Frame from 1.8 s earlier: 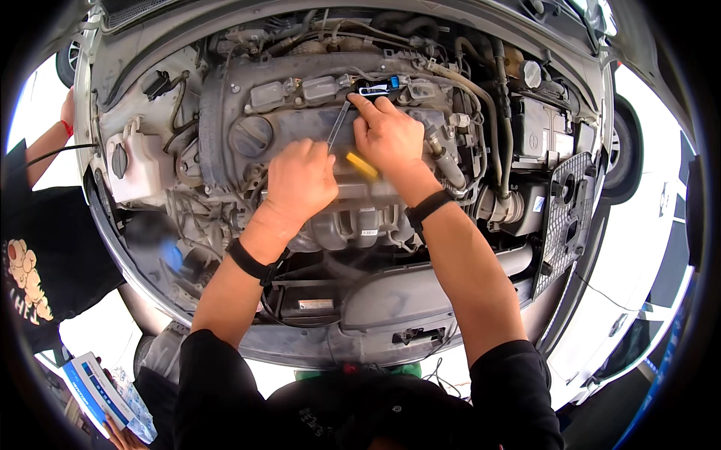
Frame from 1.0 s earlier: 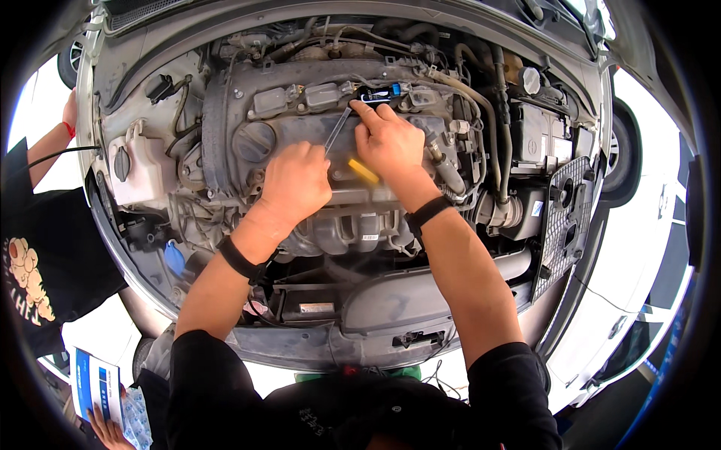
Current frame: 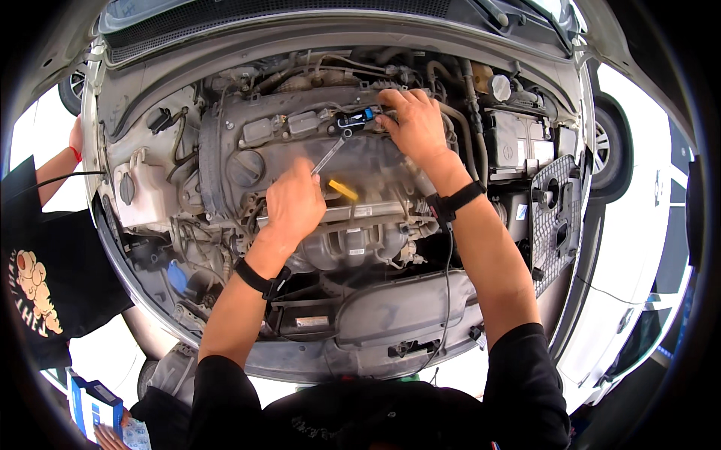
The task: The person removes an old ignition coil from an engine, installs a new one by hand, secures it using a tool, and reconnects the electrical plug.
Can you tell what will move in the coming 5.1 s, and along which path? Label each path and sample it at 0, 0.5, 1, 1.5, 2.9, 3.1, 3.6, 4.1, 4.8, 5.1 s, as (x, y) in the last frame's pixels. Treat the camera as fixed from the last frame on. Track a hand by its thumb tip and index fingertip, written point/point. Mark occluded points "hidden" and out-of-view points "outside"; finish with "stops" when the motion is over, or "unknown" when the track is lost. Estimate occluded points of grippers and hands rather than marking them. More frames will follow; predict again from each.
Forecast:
metal wrench: (327, 157) (359, 88) stops
left hand: (317, 175)/(307, 173) (356, 112)/(337, 106) (355, 105)/(339, 102) stops

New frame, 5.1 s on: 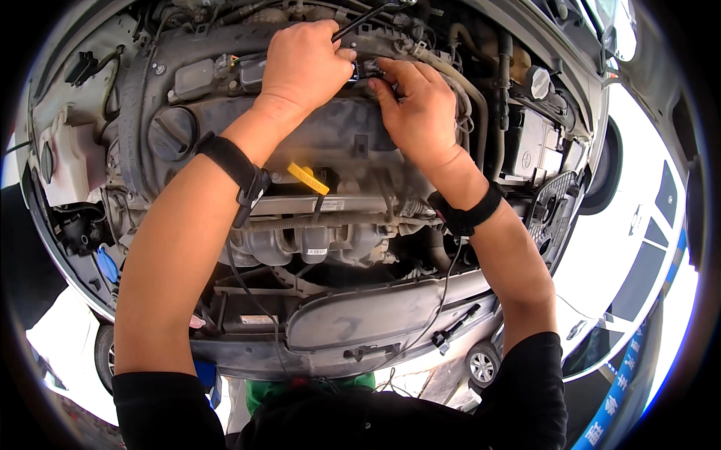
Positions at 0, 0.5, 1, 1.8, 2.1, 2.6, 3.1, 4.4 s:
metal wrench: (356, 24) (355, 20) outside (205, 409) (207, 413) (176, 392) (179, 397) (303, 448)
blue and white cardboard box: (207, 380) (207, 380) (207, 380) (207, 380) (207, 380) (207, 380) (179, 356) outside
left hand: (351, 52)/(327, 50) (350, 47)/(326, 45) (340, 29)/(313, 39) (211, 421)/(229, 415) (214, 420)/(233, 413) (182, 392)/(185, 386) (182, 397)/(187, 392) outside/(316, 434)
right hand: (377, 85)/(384, 65) (389, 77)/(391, 61) (464, 105)/(469, 91) (415, 391)/(415, 381) (400, 395)/(401, 387) (258, 399)/(260, 371) (205, 368)/(216, 327) outside

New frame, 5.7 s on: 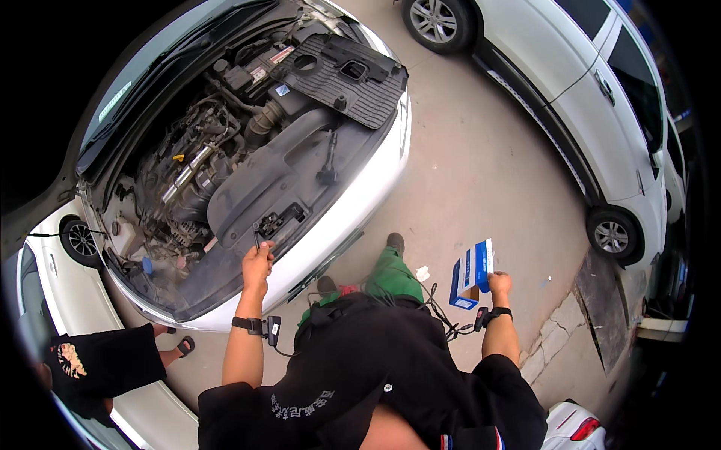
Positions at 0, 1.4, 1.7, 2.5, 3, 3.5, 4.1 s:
metal wrench: (258, 243) (343, 166) (294, 234) (394, 430) (453, 417) (412, 437) (330, 444)
blue and white cardboard box: (472, 273) (383, 198) (373, 246) (331, 309) (302, 356) (280, 390) (280, 390)
worn black ignition coil: (329, 163) (373, 169) (360, 232) (301, 343) (271, 386) (268, 421) hidden
left hand: (265, 242)/(273, 248) (369, 168)/(357, 164) (308, 235)/(312, 238) (391, 427)/(394, 423) (448, 414)/(453, 415) (410, 435)/(411, 433) (328, 440)/(335, 443)
right hand: (489, 276)/(492, 276) (450, 168)/(443, 164) (419, 207)/(411, 208) (311, 326)/(309, 324) (288, 384)/(289, 382) (286, 394)/(287, 396) (389, 271)/(386, 269)

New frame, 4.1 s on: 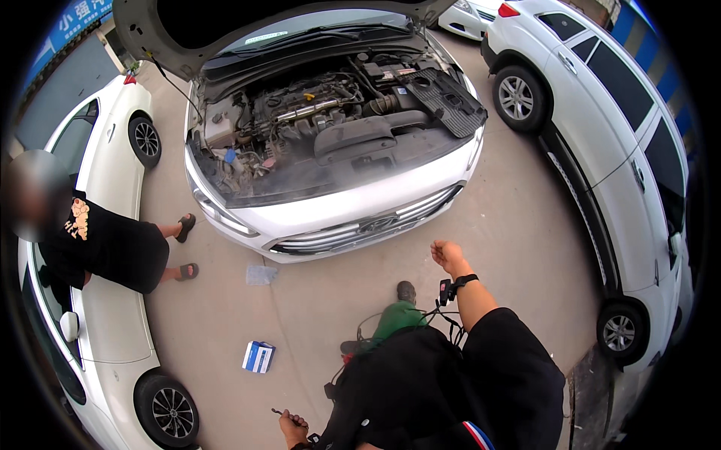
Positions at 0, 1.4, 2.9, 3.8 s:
metal wrench: (284, 415) (292, 231) (306, 217) (304, 221)
left hand: (284, 410)/(290, 416) (299, 228)/(301, 239) (315, 215)/(310, 230) (312, 217)/(308, 232)
right hand: (436, 242)/(434, 242) (510, 224)/(508, 222) (521, 231)/(520, 228) (521, 230)/(519, 228)

